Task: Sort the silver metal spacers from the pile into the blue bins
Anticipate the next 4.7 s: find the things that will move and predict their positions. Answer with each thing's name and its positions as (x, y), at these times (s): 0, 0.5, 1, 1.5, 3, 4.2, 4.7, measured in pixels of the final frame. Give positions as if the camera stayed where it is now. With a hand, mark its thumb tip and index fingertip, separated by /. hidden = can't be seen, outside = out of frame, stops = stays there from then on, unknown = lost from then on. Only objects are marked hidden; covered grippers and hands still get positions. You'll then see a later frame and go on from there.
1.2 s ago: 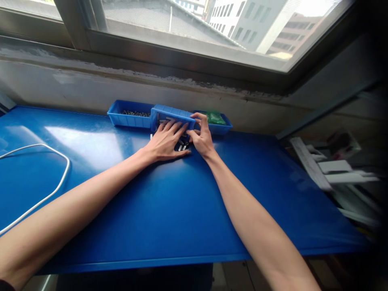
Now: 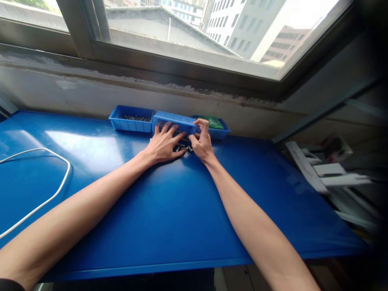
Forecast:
blue plastic bin: (132, 120) (132, 120) (132, 120) (132, 120) (132, 120) (135, 119) (138, 111)
left hand: (185, 150)/(186, 133) (184, 150)/(183, 131) (184, 152)/(182, 137) (186, 150)/(184, 140) (175, 140)/(172, 144) (126, 143)/(122, 143) (149, 126)/(160, 123)
right hand: (191, 136)/(194, 124) (193, 137)/(194, 124) (193, 140)/(192, 128) (194, 140)/(197, 133) (195, 139)/(195, 130) (150, 128)/(147, 127) (160, 127)/(156, 127)

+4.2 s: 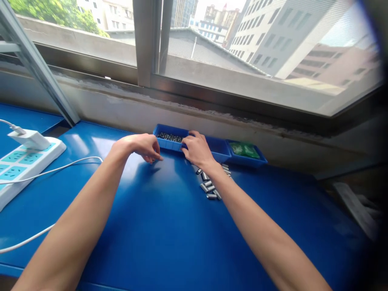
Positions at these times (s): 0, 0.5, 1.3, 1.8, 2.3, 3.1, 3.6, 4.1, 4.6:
blue plastic bin: (172, 139) (186, 140) (184, 149) (190, 153) (207, 157) (227, 160) (199, 142) (172, 128) (175, 140)
left hand: (164, 163)/(157, 160) (193, 154)/(198, 148) (186, 164)/(190, 151) (193, 171)/(196, 156) (208, 178)/(208, 146) (223, 180)/(220, 143) (207, 150)/(193, 131) (179, 144)/(176, 154) (183, 158)/(185, 143)
right hand: (182, 148)/(180, 147) (201, 154)/(198, 154) (193, 179)/(192, 166) (203, 172)/(201, 168) (211, 168)/(205, 165) (217, 174)/(215, 175) (213, 170)/(206, 160) (184, 141)/(182, 140) (202, 151)/(201, 147)

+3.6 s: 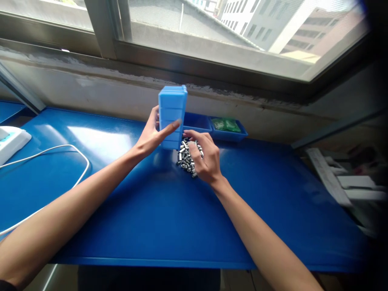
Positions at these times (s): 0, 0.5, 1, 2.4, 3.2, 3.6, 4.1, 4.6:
blue plastic bin: (173, 116) (149, 106) (153, 119) stops
blue plastic bin: (228, 129) (228, 129) (228, 129) (244, 137) (204, 133) (227, 133) (262, 138) (263, 131)
left hand: (179, 122)/(170, 107) (156, 122)/(156, 134) (164, 137)/(165, 122) (214, 135)/(211, 115) (183, 136)/(186, 124) (190, 137)/(196, 124) (211, 151)/(211, 144) (219, 146)/(216, 142)
right hand: (188, 143)/(182, 134) (164, 120)/(162, 118) (184, 129)/(183, 126) (246, 152)/(259, 127) (202, 150)/(204, 109) (221, 136)/(223, 108) (258, 143)/(270, 111) (272, 133)/(286, 109)

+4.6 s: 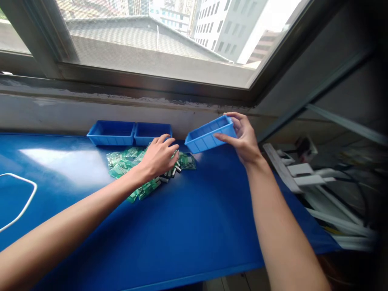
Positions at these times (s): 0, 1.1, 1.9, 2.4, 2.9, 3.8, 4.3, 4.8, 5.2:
blue plastic bin: (210, 135) (187, 135) stops
small green plastic bag: hidden hidden (157, 171) (158, 161) (168, 147) (183, 135) (183, 135) (183, 135) hidden
small green plastic bag: hidden hidden hidden hidden hidden (188, 156) (189, 145) (168, 151) (184, 127)
left hand: (178, 152)/(178, 148) (144, 161)/(147, 147) (134, 155)/(139, 155) (132, 152)/(139, 153) (163, 147)/(160, 151) (160, 156)/(163, 156) (165, 157)/(169, 151) (170, 152)/(168, 142) (161, 145)/(164, 139)
right hand: (215, 136)/(226, 114) (165, 148)/(165, 150) (146, 184)/(152, 169) (142, 169)/(152, 164) (170, 148)/(172, 145) (183, 158)/(185, 146) (190, 146)/(189, 139) (172, 151)/(173, 147) (186, 138)/(189, 134)

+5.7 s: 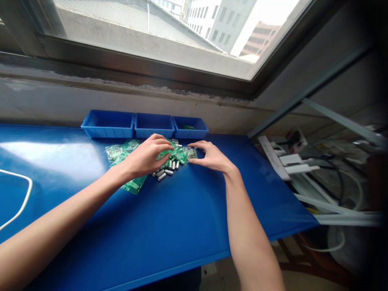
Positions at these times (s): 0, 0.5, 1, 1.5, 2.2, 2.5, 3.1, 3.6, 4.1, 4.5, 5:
small green plastic bag: (191, 154) (199, 142) (178, 137) (188, 127) (188, 127) (188, 127) hidden hidden hidden hidden hidden
small green plastic bag: (182, 157) (182, 157) (182, 157) (182, 157) (185, 157) (181, 152) (187, 128) stops
small green plastic bag: (133, 184) (133, 184) (133, 184) (133, 184) (133, 184) (133, 184) (133, 184) (133, 184) (132, 176) (149, 146) (176, 140)
left hand: (172, 156)/(176, 152) (172, 162)/(177, 158) (178, 141)/(171, 147) (172, 140)/(172, 139) (173, 148)/(173, 148) (178, 149)/(173, 149) (171, 139)/(168, 134) (140, 154)/(133, 155) (126, 168)/(130, 145) (131, 157)/(131, 148) (161, 146)/(156, 130)
right hand: (189, 160)/(187, 146) (197, 143)/(200, 134) (185, 142)/(178, 143) (190, 133)/(190, 134) (184, 147)/(189, 150) (183, 143)/(185, 146) (191, 133)/(193, 131) (173, 143)/(172, 143) (129, 188)/(137, 167) (150, 149)/(156, 152) (177, 137)/(185, 145)

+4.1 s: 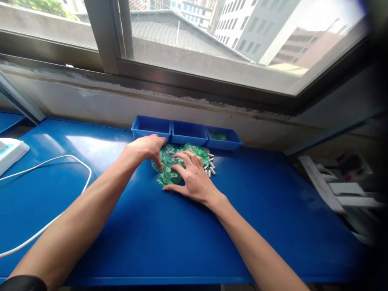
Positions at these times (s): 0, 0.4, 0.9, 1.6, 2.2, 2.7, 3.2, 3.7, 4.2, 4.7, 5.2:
small green plastic bag: (169, 178) (194, 153) (215, 150) (229, 135) (226, 137) (226, 137) hidden hidden hidden hidden hidden
small green plastic bag: hidden hidden hidden hidden (207, 151) (208, 152) (222, 137) (222, 137) hidden hidden hidden
small green plastic bag: hidden hidden hidden hidden hidden hidden (203, 156) (208, 147) (210, 148) (223, 137) (223, 137)
left hand: (162, 170)/(165, 149) (168, 161)/(167, 152) (198, 154)/(192, 138) (203, 165)/(199, 154) (210, 149)/(202, 148) (206, 142)/(202, 138) (199, 149)/(199, 148) (200, 151)/(203, 140) (211, 151)/(200, 154) (203, 147)/(200, 145) (202, 151)/(200, 151)
right hand: (165, 189)/(171, 170) (192, 156)/(195, 159) (215, 148)/(220, 155) (233, 139)/(228, 141) (212, 157)/(210, 157) (215, 151)/(214, 154) (205, 155)/(207, 149) (208, 152)/(210, 145) (216, 150)/(212, 153) (225, 141)/(225, 140) (203, 157)/(206, 149)

